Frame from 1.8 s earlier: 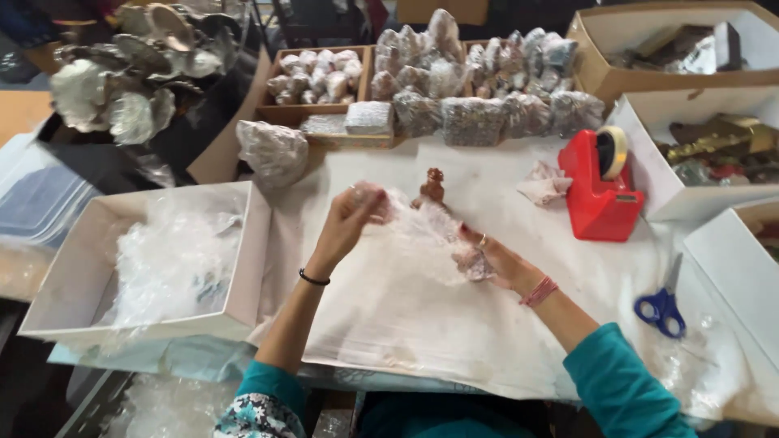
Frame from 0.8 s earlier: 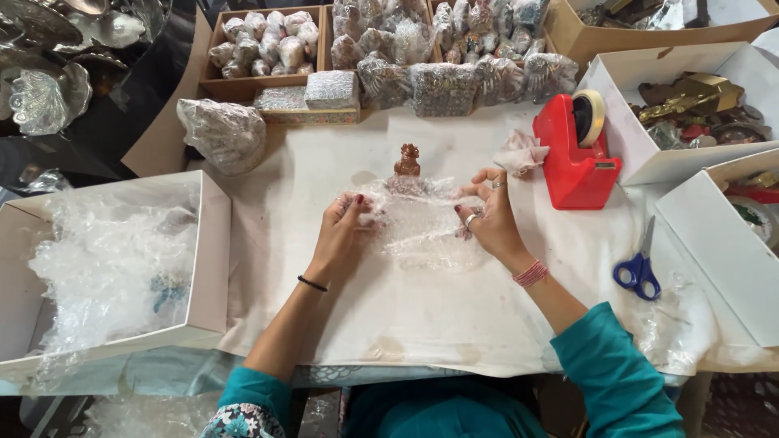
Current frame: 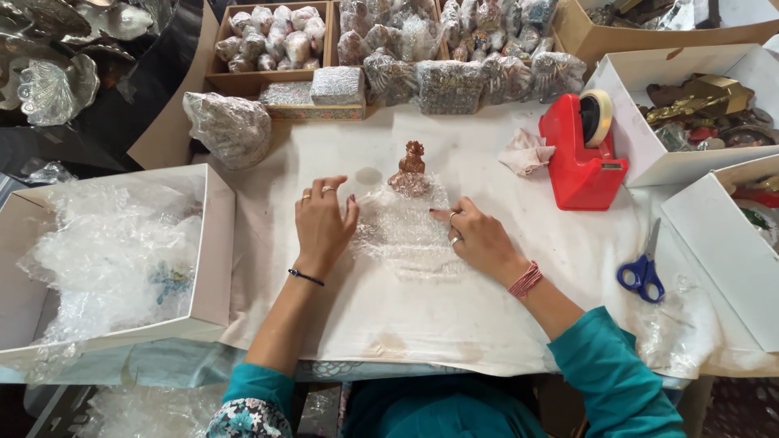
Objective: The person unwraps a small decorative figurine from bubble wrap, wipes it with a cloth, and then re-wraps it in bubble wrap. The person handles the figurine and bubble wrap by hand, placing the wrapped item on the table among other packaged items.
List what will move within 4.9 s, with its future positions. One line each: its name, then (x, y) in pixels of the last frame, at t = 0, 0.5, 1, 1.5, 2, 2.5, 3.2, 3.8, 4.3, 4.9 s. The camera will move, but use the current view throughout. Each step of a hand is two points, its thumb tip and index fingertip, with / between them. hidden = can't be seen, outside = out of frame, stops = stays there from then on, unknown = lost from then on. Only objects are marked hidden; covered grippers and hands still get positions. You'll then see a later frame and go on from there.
clear bubble wrap sheet: (404, 231) (396, 229) (396, 229) (396, 229) (426, 238) (434, 226) (421, 229) (424, 232) (433, 238) (435, 218)
left hand: (350, 197)/(341, 179) (165, 188)/(184, 190) (173, 237)/(166, 251) (197, 221)/(184, 232) (425, 252)/(435, 225) (425, 248)/(429, 207) (412, 237)/(386, 193) (415, 237)/(389, 193) (436, 261)/(423, 218) (443, 292)/(435, 216)
right hand: (456, 231)/(434, 217) (454, 235)/(430, 216) (451, 235)/(433, 219) (456, 237)/(434, 221) (457, 232)/(445, 220) (421, 279)/(433, 259) (443, 286)/(447, 283) (435, 250)/(456, 259) (444, 276)/(443, 223) (414, 185)/(420, 147)

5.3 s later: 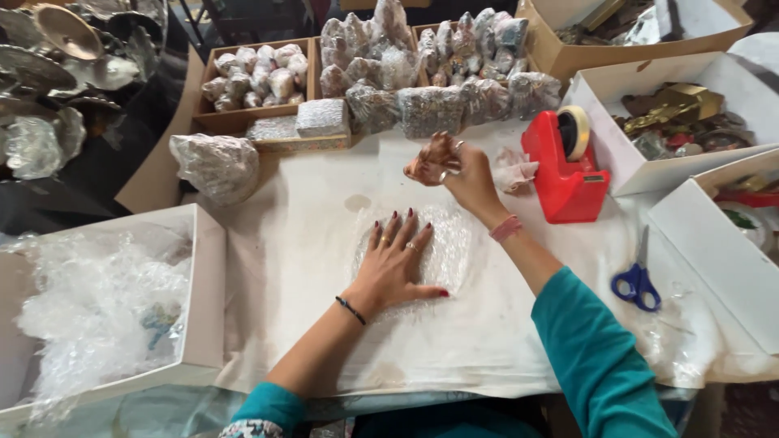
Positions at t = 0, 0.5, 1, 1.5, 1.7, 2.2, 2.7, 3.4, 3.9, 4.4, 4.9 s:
small copper-coloured figurine: (430, 162) (437, 209) (422, 224) (425, 227) (422, 227) (414, 239) (431, 232) (417, 235) (434, 239) stops
left hand: (445, 296)/(427, 226) (434, 276)/(407, 219) (423, 278)/(393, 220) (422, 277)/(394, 220) (425, 281)/(387, 215) (424, 280)/(384, 215) (428, 285)/(385, 219) (431, 275)/(382, 219) (380, 230)/(342, 213) (379, 253)/(362, 266) (379, 240)/(373, 262)
right hand: (429, 167)/(431, 154) (435, 213)/(428, 203) (424, 230)/(422, 216) (418, 236)/(427, 211) (438, 223)/(434, 212) (437, 244)/(425, 225) (449, 256)/(437, 222) (416, 264)/(420, 231) (428, 261)/(429, 225) (432, 264)/(432, 227) (446, 253)/(430, 231)

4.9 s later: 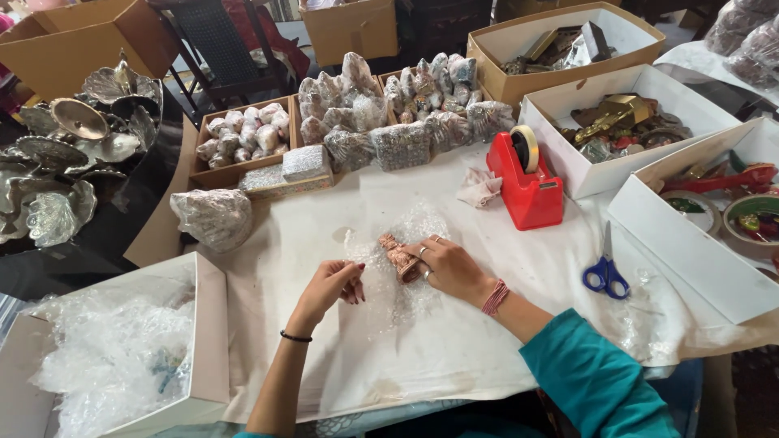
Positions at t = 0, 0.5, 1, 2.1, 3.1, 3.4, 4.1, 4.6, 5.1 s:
clear bubble wrap sheet: (392, 268) (405, 265) (406, 269) (412, 263) (407, 260) (409, 267) (386, 275) (384, 257) (377, 241)
small copper-coloured figurine: (400, 257) (400, 262) (408, 260) (405, 273) (398, 269) (405, 272) (392, 277) (392, 262) (385, 248)
left hand: (359, 262)/(356, 283) (399, 240)/(401, 260) (387, 233)/(403, 245) (416, 296)/(416, 261) (404, 273)/(401, 259) (389, 277)/(405, 258) (389, 275)/(387, 244) (344, 240)/(339, 226) (388, 247)/(374, 223)
right hand: (422, 267)/(404, 248) (422, 253)/(410, 244) (415, 271)/(413, 258) (432, 243)/(458, 246) (438, 238)/(433, 235) (430, 240)/(427, 237) (389, 309)/(387, 268) (400, 282)/(397, 258) (395, 279)/(393, 260)

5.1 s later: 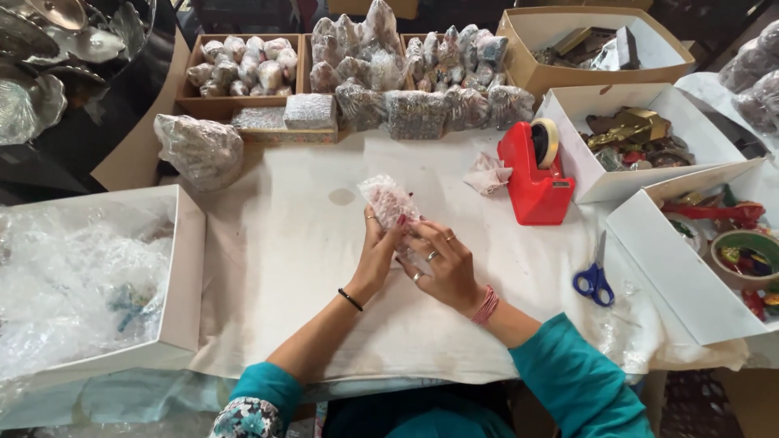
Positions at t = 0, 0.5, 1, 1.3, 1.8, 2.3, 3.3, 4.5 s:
clear bubble wrap sheet: (393, 214) (392, 223) (395, 219) (398, 225) (414, 232) (415, 236) (408, 233) (422, 250)
small copper-coloured figurine: (397, 223) (396, 231) (398, 228) (402, 237) (416, 241) (414, 246) (409, 245) (422, 260)
left hand: (398, 222)/(385, 194) (384, 213)/(389, 194) (356, 207)/(396, 199) (393, 222)/(400, 206) (403, 233)/(417, 221) (402, 234)/(407, 223) (395, 223)/(405, 211) (413, 239)/(421, 220)
right hand: (404, 256)/(407, 237) (402, 267)/(401, 248) (400, 261)/(410, 240) (398, 267)/(405, 239) (415, 240)/(427, 229) (433, 227)/(439, 224) (435, 234)/(437, 226) (432, 234)/(433, 223)

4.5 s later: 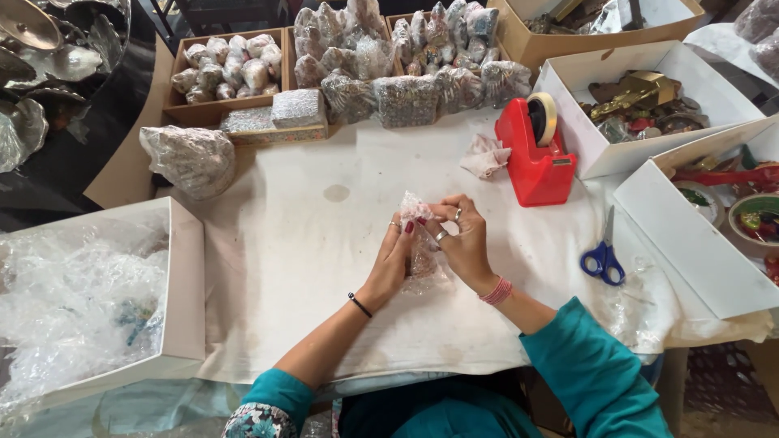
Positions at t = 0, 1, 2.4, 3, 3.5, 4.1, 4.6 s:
clear bubble wrap sheet: (419, 240) (424, 246) (416, 252) (401, 239) (402, 236) (413, 243) (412, 243)
small copper-coloured figurine: (419, 249) (424, 252) (416, 255) (402, 245) (405, 243) (413, 248) (412, 247)
left hand: (409, 228)/(416, 208) (416, 240)/(429, 222) (408, 221)/(422, 216) (382, 209)/(405, 203) (399, 215)/(405, 210) (408, 221)/(409, 204) (405, 221)/(408, 201)
right hand: (427, 222)/(427, 211) (424, 232)/(425, 203) (435, 245)/(418, 228) (410, 262)/(402, 227) (412, 266)/(408, 230) (581, 143)/(571, 154) (574, 168)/(567, 170)

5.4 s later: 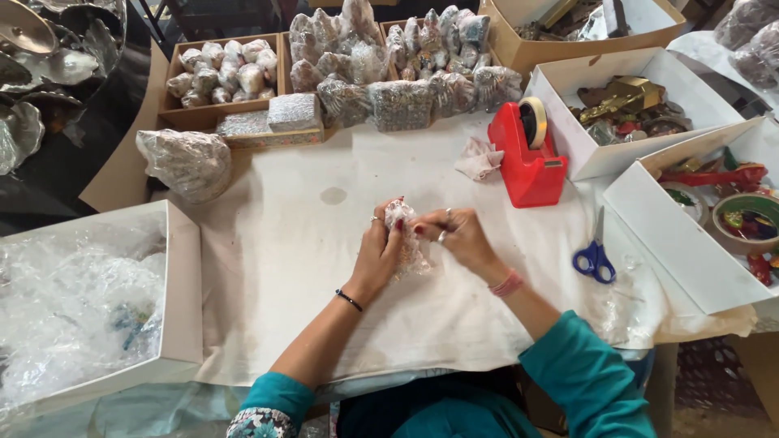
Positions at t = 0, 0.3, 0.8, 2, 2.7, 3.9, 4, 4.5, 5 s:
clear bubble wrap sheet: (407, 237) (408, 237) (409, 239) (406, 237) (386, 233) (403, 224) (402, 223) (408, 233) (412, 241)
small copper-coloured figurine: (407, 242) (408, 242) (410, 243) (407, 242) (389, 237) (401, 225) (401, 225) (405, 235) (411, 243)
left hand: (397, 224)/(397, 198) (398, 225)/(398, 197) (399, 229)/(398, 199) (403, 223)/(397, 204) (363, 206)/(369, 203) (397, 225)/(394, 207) (396, 227)/(391, 209) (404, 227)/(407, 213) (408, 232)/(418, 215)
right hand: (421, 227)/(414, 222) (411, 228)/(407, 221) (410, 228)/(407, 219) (412, 239)/(410, 212) (394, 264)/(395, 221) (420, 231)/(441, 194) (420, 230)/(426, 208) (430, 225)/(427, 220) (428, 237)/(422, 232)

